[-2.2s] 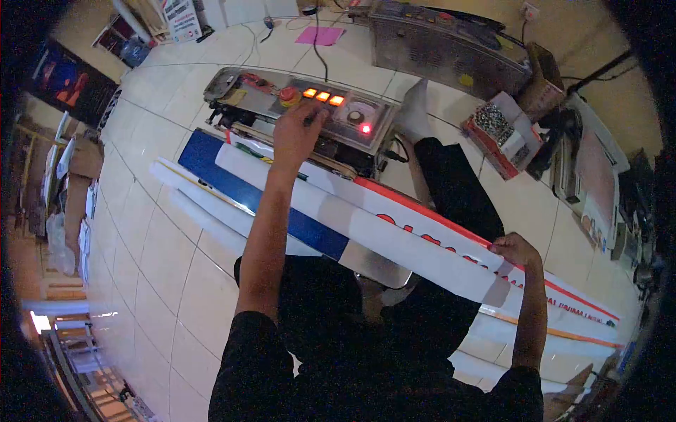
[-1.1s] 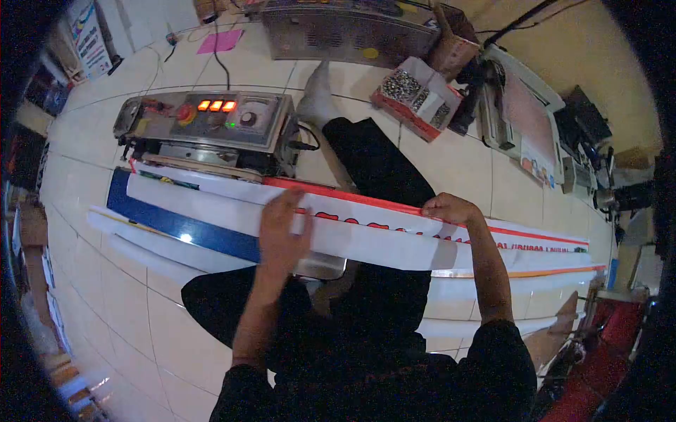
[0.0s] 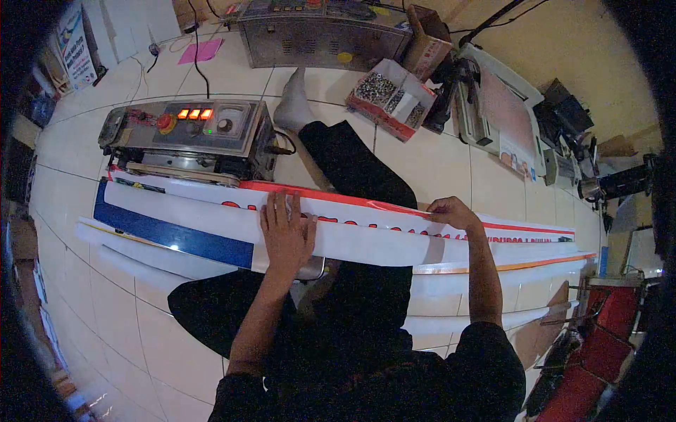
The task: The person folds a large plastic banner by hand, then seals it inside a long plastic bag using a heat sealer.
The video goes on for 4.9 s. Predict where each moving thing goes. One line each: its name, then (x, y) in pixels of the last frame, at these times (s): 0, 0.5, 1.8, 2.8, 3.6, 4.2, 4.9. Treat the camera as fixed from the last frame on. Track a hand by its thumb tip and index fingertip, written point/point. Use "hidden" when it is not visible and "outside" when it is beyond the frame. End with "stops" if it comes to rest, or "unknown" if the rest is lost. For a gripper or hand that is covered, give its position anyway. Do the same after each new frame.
white plastic banner with red border and lettering: (322, 224) (307, 224) (306, 225) (313, 227) (311, 225) (345, 230) (327, 231)
left hand: (312, 218)/(293, 193) (311, 214)/(284, 193) (202, 127)/(196, 121) (384, 249)/(382, 227) (373, 241)/(357, 213) (379, 241)/(369, 216) (372, 242)/(366, 232)
right hand: (429, 220)/(429, 216) (424, 216)/(424, 214) (426, 214)/(427, 216) (434, 216)/(439, 222) (452, 220)/(453, 214) (458, 221)/(455, 218) (452, 222)/(452, 221)

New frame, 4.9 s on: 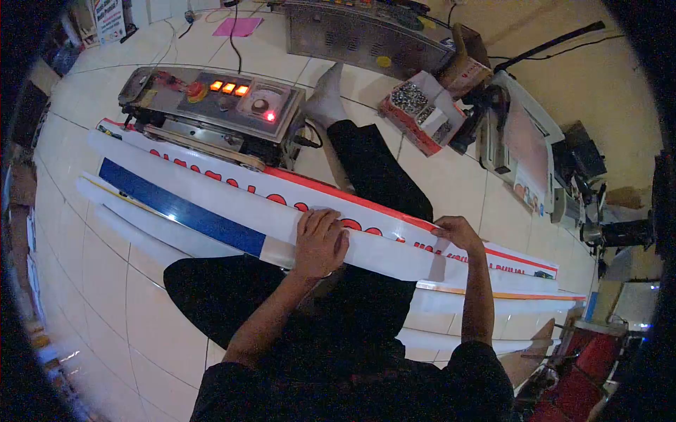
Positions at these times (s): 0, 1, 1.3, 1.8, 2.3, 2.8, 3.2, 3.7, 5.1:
white plastic banner with red border and lettering: (306, 216) (329, 226) (318, 226) (307, 222) (316, 218) (297, 220) (295, 218) (310, 218) (341, 228)
left hand: (344, 233)/(339, 223) (230, 105)/(228, 95) (227, 107)/(224, 97) (339, 235)/(343, 218) (354, 249)/(356, 233) (363, 257)/(365, 232) (360, 252)/(357, 229) (368, 254)/(365, 232) (402, 264)/(401, 244)
right hand: (433, 233)/(434, 231) (434, 233)/(433, 234) (432, 229)/(433, 234) (432, 235)/(440, 236) (442, 234)/(440, 229) (432, 230)/(437, 230) (437, 229)/(439, 228) (446, 234)/(448, 233) (461, 242)/(460, 240)

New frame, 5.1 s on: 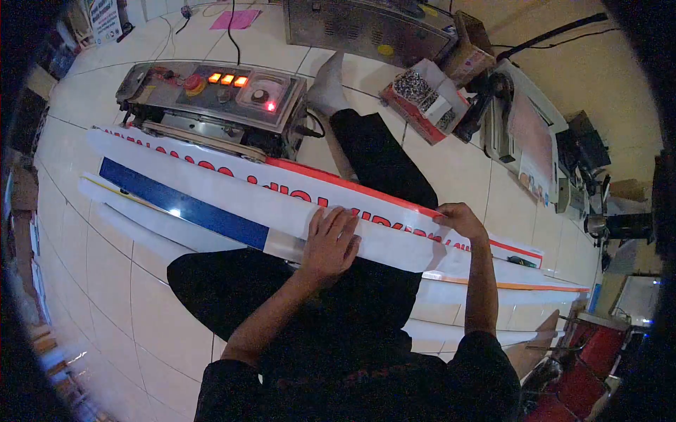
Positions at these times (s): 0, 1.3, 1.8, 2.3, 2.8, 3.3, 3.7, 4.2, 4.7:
white plastic banner with red border and lettering: (296, 203) (323, 212) (334, 216) (344, 219) (354, 222) (365, 225) (372, 227) (380, 229) (389, 232)
left hand: (356, 239)/(354, 218) (392, 249)/(389, 227) (403, 253)/(403, 230) (414, 257)/(414, 234) (424, 258)/(424, 237) (436, 260)/(433, 239) (442, 262)/(442, 242) (449, 261)/(450, 244) (457, 263)/(458, 246)
right hand: (434, 220)/(433, 218) (458, 224)/(456, 226) (466, 227)/(464, 231) (471, 230)/(470, 233) (479, 230)/(478, 235) (485, 232)/(487, 238) (490, 234)/(491, 240) (494, 240)/(491, 241) (499, 242)/(497, 243)

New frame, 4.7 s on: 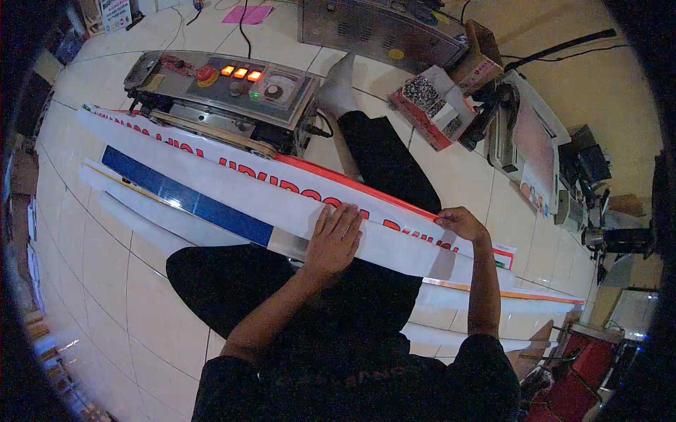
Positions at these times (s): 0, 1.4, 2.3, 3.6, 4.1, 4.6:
white plastic banner with red border and lettering: (281, 193) (302, 201) (317, 207) (341, 217) (349, 219) (352, 222)
left hand: (358, 236)/(359, 214) (388, 246)/(388, 225) (407, 254)/(408, 232) (429, 262)/(432, 243) (437, 264)/(439, 246) (464, 273)/(467, 257)
right hand: (436, 222)/(436, 224) (456, 227)/(455, 232) (468, 237)/(465, 237) (485, 245)/(488, 242) (493, 247)/(494, 243) (495, 246)/(491, 246)

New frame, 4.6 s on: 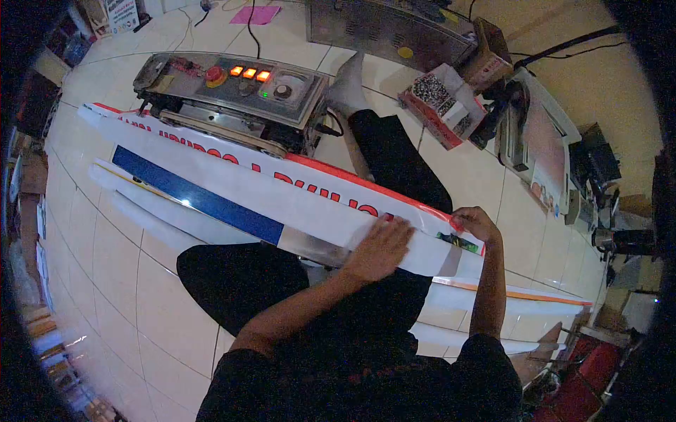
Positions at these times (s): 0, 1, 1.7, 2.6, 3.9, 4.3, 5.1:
white plastic banner with red border and lettering: (269, 185) (302, 190) (316, 195) (347, 208) (380, 223) (380, 224) (392, 228)
left hand: (402, 248)/(404, 227) (410, 263)/(417, 243) (413, 266)/(417, 244) (434, 228)/(420, 201) (462, 241)/(451, 216) (469, 243)/(457, 218) (477, 245)/(465, 223)
right hand: (453, 220)/(451, 221) (468, 225)/(465, 223) (475, 229)/(473, 228) (511, 254)/(514, 244) (519, 251)/(516, 252) (517, 248)/(514, 250) (515, 246)/(511, 247)

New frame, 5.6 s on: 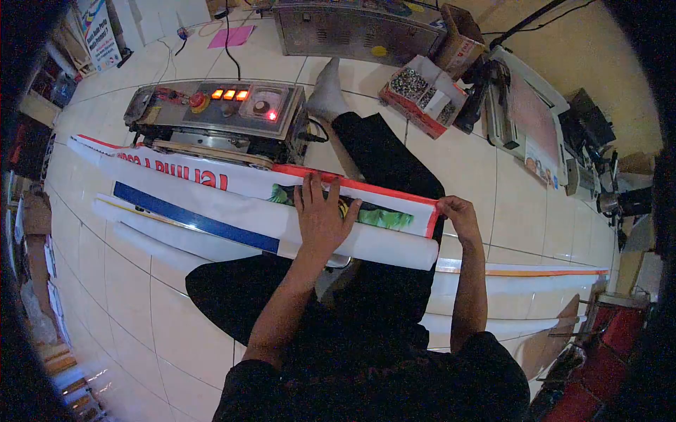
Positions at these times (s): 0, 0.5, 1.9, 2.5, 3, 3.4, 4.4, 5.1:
white plastic banner with red border and lettering: (245, 195) (249, 196) (250, 201) (250, 199) (250, 198) (256, 198) (263, 204) (262, 203)
left hand: (357, 202)/(332, 178) (364, 203)/(342, 180) (411, 232)/(397, 204) (403, 258)/(402, 239) (392, 258)/(388, 238) (392, 255)/(385, 236) (385, 249)/(377, 231) (302, 209)/(273, 211)
right hand: (439, 204)/(437, 205) (434, 203)/(433, 202) (424, 199)/(422, 203) (410, 193)/(407, 197) (398, 189)/(396, 193) (394, 189)/(394, 192) (390, 189)/(391, 191) (400, 194)/(401, 198)

